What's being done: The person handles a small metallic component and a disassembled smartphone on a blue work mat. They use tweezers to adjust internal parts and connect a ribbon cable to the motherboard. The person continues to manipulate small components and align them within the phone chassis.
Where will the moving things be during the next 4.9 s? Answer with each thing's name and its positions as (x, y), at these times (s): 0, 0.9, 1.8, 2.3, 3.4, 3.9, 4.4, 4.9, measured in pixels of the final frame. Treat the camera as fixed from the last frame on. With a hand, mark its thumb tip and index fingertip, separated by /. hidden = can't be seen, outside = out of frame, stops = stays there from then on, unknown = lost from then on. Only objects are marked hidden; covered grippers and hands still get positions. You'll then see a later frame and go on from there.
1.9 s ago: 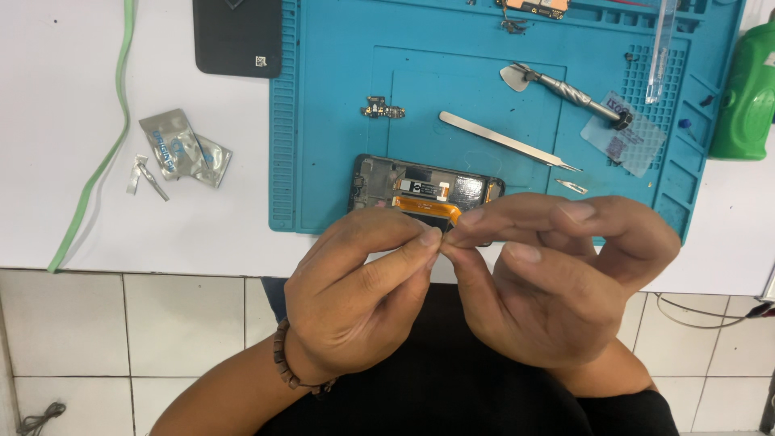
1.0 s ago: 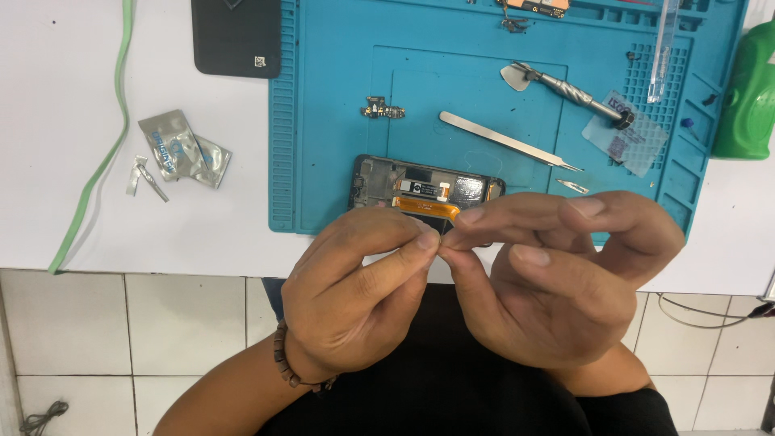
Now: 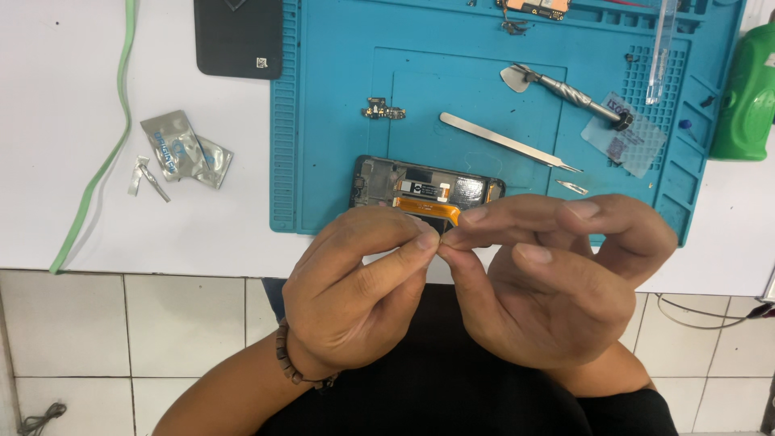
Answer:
small gold flex cable strip: (438, 243) (438, 242) (434, 235) (421, 243) (446, 217) (479, 242) (473, 245) (473, 250)
left hand: (421, 250)/(432, 238) (418, 250)/(433, 238) (422, 246)/(426, 225) (409, 221)/(416, 230) (434, 219)/(433, 219) (464, 243)/(466, 243) (466, 247)/(467, 236) (462, 245)/(462, 256)
right hand: (457, 235)/(531, 261) (457, 230)/(522, 259) (454, 235)/(495, 274) (436, 276)/(472, 264) (559, 197)/(556, 200) (500, 249)/(489, 236) (478, 249)/(472, 245) (488, 254)/(533, 289)

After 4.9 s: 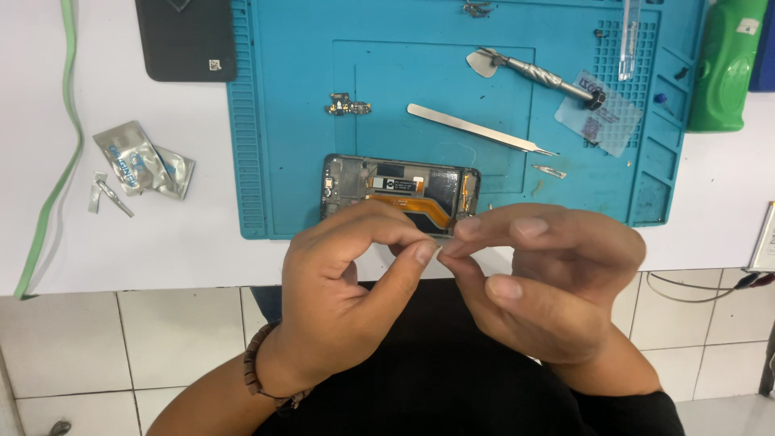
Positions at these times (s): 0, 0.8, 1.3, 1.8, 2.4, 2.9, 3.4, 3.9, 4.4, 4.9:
small gold flex cable strip: (438, 246) (433, 240) (430, 237) (428, 234) (427, 223) stops
left hand: (427, 241)/(428, 253) (424, 242)/(426, 251) (420, 240)/(421, 250) (418, 235)/(421, 246) (419, 223)/(426, 231) stops
right hand: (458, 247)/(497, 283) (455, 234)/(475, 290) (456, 228)/(483, 289) (460, 226)/(493, 286) (453, 215)/(477, 267) (453, 211)/(477, 262) (451, 216)/(476, 266) (449, 211)/(471, 265) (453, 215)/(478, 269) (455, 214)/(481, 268)

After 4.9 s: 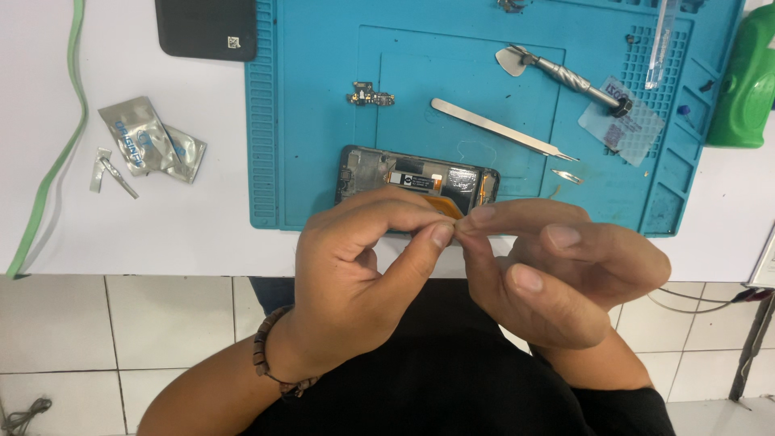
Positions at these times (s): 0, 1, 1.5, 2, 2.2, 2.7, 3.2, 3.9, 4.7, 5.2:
small gold flex cable strip: (455, 224) (455, 220) (453, 219) (454, 217) (454, 217) (454, 215) (454, 216) (435, 199) (468, 230) (499, 195)
left hand: (447, 223)/(454, 233) (447, 221)/(451, 228) (444, 221)/(453, 226) (445, 217)/(453, 226) (445, 218)/(454, 224) (447, 218)/(453, 225) (444, 217)/(450, 225) (421, 209)/(431, 188) (452, 288)/(469, 290) (390, 224)/(340, 130)
right hand: (482, 216)/(517, 276) (479, 215)/(509, 272) (479, 212)/(518, 270) (480, 207)/(519, 270) (477, 209)/(520, 267) (481, 209)/(509, 264) (476, 210)/(510, 267) (551, 188)/(579, 182) (478, 229)/(462, 228) (519, 196)/(517, 193)

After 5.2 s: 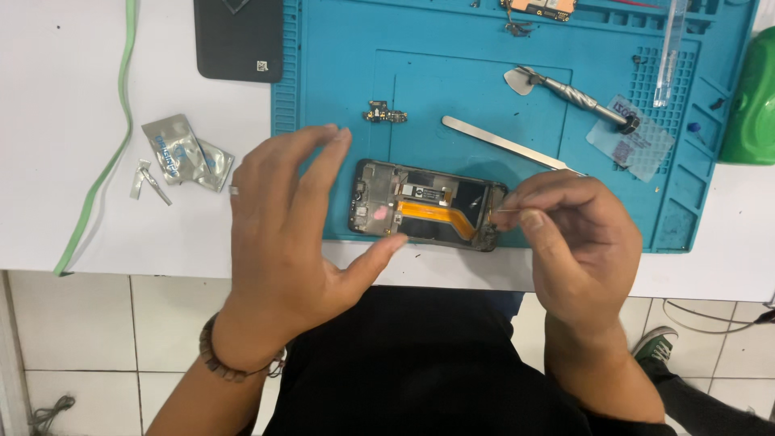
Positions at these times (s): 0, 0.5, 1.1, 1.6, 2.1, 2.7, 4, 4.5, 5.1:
small gold flex cable strip: (506, 211) (505, 200) (479, 201) (504, 191) (504, 165) (489, 168) (487, 179) (485, 179) hidden
open smartphone chassis with orange ribbon cable: (427, 206) (418, 219) (426, 154) (440, 162) (437, 169) (446, 173) (445, 182) (445, 181) (434, 179)
left hand: (401, 236)/(356, 149) (385, 250)/(402, 173) (431, 164)/(434, 87) (428, 160)/(447, 139) (449, 154)/(440, 101) (468, 161)/(458, 123) (469, 171)/(477, 134) (471, 173)/(474, 136) (460, 170)/(456, 132)
right hand: (526, 212)/(524, 209) (523, 200)/(526, 202) (498, 200)/(498, 197) (518, 180)/(530, 179) (512, 168)/(528, 146) (496, 173)/(512, 171) (489, 184)/(506, 188) (489, 185)/(502, 188) (491, 204)/(486, 169)

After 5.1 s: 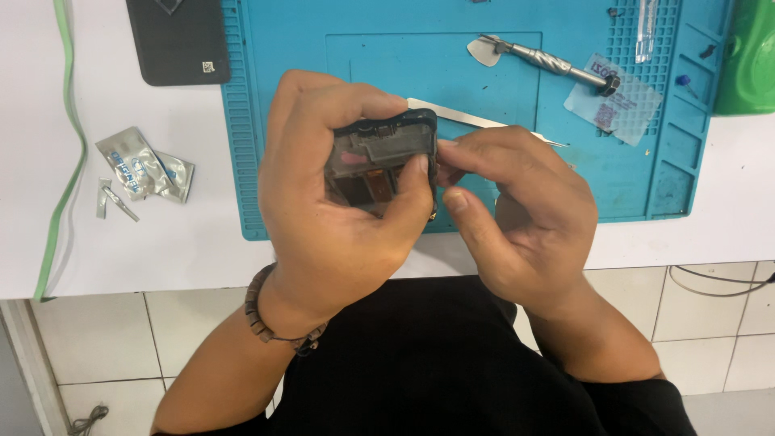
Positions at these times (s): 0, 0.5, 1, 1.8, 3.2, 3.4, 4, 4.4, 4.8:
small gold flex cable strip: hidden hidden (443, 173) (432, 182) (415, 184) (416, 186) (418, 176) (411, 171) (410, 175)
open smartphone chassis with orange ribbon cable: (381, 166) (376, 164) (383, 174) (401, 176) (409, 179) (411, 180) (414, 176) (408, 173) (407, 175)
left hand: (412, 152)/(394, 113) (405, 147)/(387, 106) (400, 166)/(374, 86) (400, 165)/(400, 140) (396, 179)/(397, 164) (405, 186)/(400, 168) (402, 172)/(397, 165) (392, 169)/(391, 163) (389, 171)/(388, 167)
right hand: (450, 186)/(444, 149) (444, 192)/(439, 145) (439, 201)/(448, 139) (462, 177)/(456, 165) (434, 173)/(443, 178) (434, 178)/(443, 181) (438, 174)/(450, 166) (429, 172)/(438, 173) (431, 173)/(434, 173)

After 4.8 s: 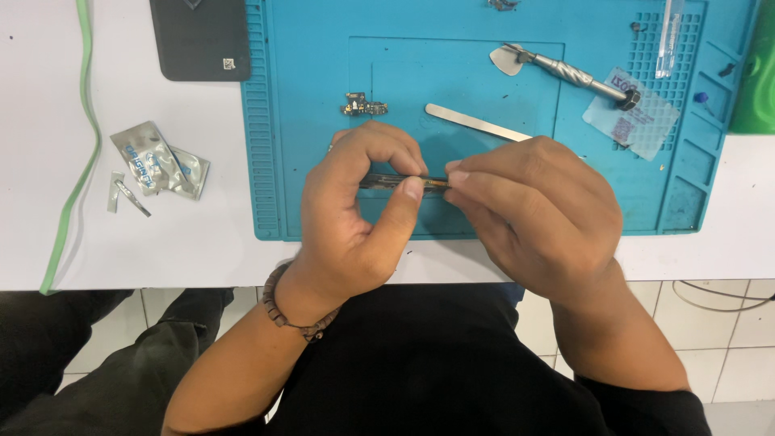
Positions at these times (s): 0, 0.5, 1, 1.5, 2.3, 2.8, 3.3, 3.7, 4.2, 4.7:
small gold flex cable strip: (434, 184) (429, 183) (424, 187) stops
left hand: (413, 179)/(413, 176) (412, 182)/(411, 179) (409, 183)/(403, 185) (407, 182)/(399, 185) (394, 185)/(410, 160) (406, 179)/(411, 170) (397, 189)/(416, 169) (403, 186)/(416, 172) (411, 188)/(419, 175) (402, 192)/(405, 191)
right hand: (455, 183)/(458, 183) (459, 181)/(450, 185) (452, 186)/(438, 190) (447, 187)/(446, 182) (456, 192)/(439, 188) (457, 193)/(437, 186) (463, 197)/(434, 187) (458, 196)/(435, 189) (451, 195)/(438, 195) (456, 189)/(438, 194)

